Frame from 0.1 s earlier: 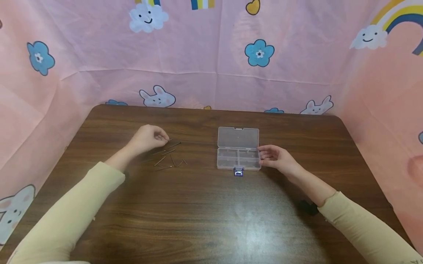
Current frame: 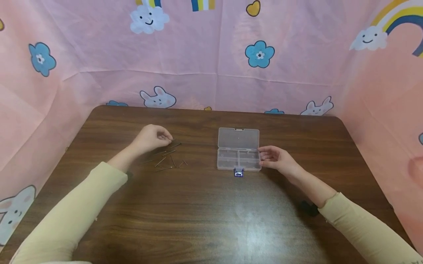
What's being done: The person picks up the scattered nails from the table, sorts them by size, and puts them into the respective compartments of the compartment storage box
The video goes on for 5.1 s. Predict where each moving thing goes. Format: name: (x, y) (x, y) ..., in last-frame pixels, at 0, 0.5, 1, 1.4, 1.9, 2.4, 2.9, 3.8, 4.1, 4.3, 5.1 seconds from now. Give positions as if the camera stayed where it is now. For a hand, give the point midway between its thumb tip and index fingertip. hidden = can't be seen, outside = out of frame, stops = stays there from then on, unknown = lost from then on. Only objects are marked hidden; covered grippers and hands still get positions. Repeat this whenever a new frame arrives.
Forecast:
long metal nail: (170, 141) (190, 138) (211, 138) (225, 143) (229, 151) stops
left hand: (164, 141) (184, 138) (205, 138) (217, 143) (223, 149) (223, 152) (223, 151) (194, 140) (182, 139) (176, 140) (171, 144)

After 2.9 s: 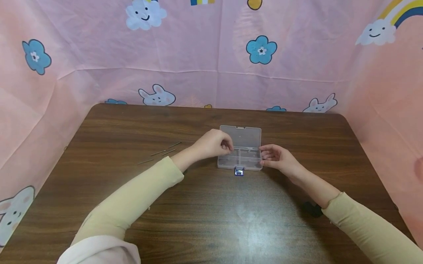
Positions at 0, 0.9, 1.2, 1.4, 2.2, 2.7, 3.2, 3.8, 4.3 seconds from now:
long metal nail: (173, 145) hidden hidden hidden (177, 144) (176, 144) (175, 143) (186, 139) (201, 138)
left hand: (223, 150) (193, 139) (181, 138) (176, 139) (170, 143) (168, 142) (167, 141) (178, 139) (195, 137)

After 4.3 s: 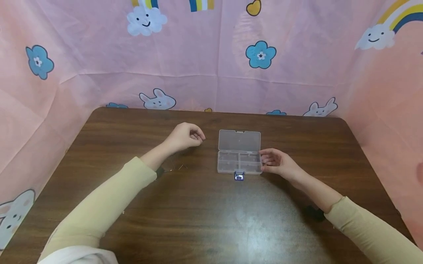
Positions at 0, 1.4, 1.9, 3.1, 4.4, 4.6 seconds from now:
long metal nail: (201, 142) (231, 156) (232, 157) stops
left hand: (195, 140) (224, 154) (224, 155) (187, 145) (154, 150) (154, 152)

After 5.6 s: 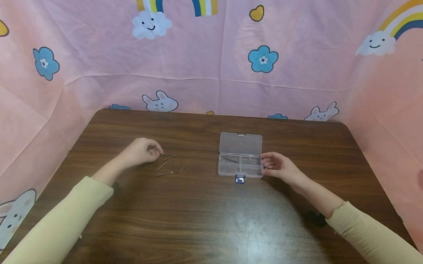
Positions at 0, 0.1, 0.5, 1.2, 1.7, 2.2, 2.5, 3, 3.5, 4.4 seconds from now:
long metal nail: (159, 155) (159, 155) (160, 154) (176, 149) (193, 146) (209, 150) (218, 151) (230, 154) (231, 158) (230, 158)
left hand: (153, 155) (153, 154) (154, 153) (169, 149) (187, 147) (202, 150) (211, 151) (223, 155) (224, 157) (214, 153)

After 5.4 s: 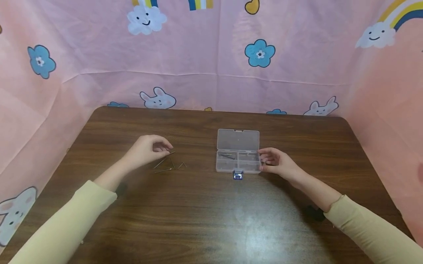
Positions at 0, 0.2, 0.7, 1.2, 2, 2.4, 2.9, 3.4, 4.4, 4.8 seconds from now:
long metal nail: hidden hidden hidden hidden (147, 161) (151, 156) (161, 151) (177, 148) (211, 147) (223, 150)
left hand: (163, 151) (159, 153) (149, 158) (144, 161) (141, 161) (144, 156) (154, 152) (170, 148) (204, 147) (216, 149)

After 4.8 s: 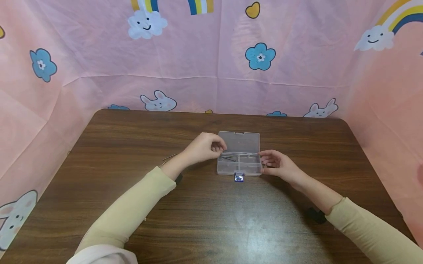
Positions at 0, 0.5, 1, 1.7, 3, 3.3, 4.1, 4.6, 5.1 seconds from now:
long metal nail: (223, 152) (231, 155) stops
left hand: (217, 151) (224, 156) (224, 157) (219, 153) (171, 147) (167, 150) (165, 155) (164, 154) (167, 153)

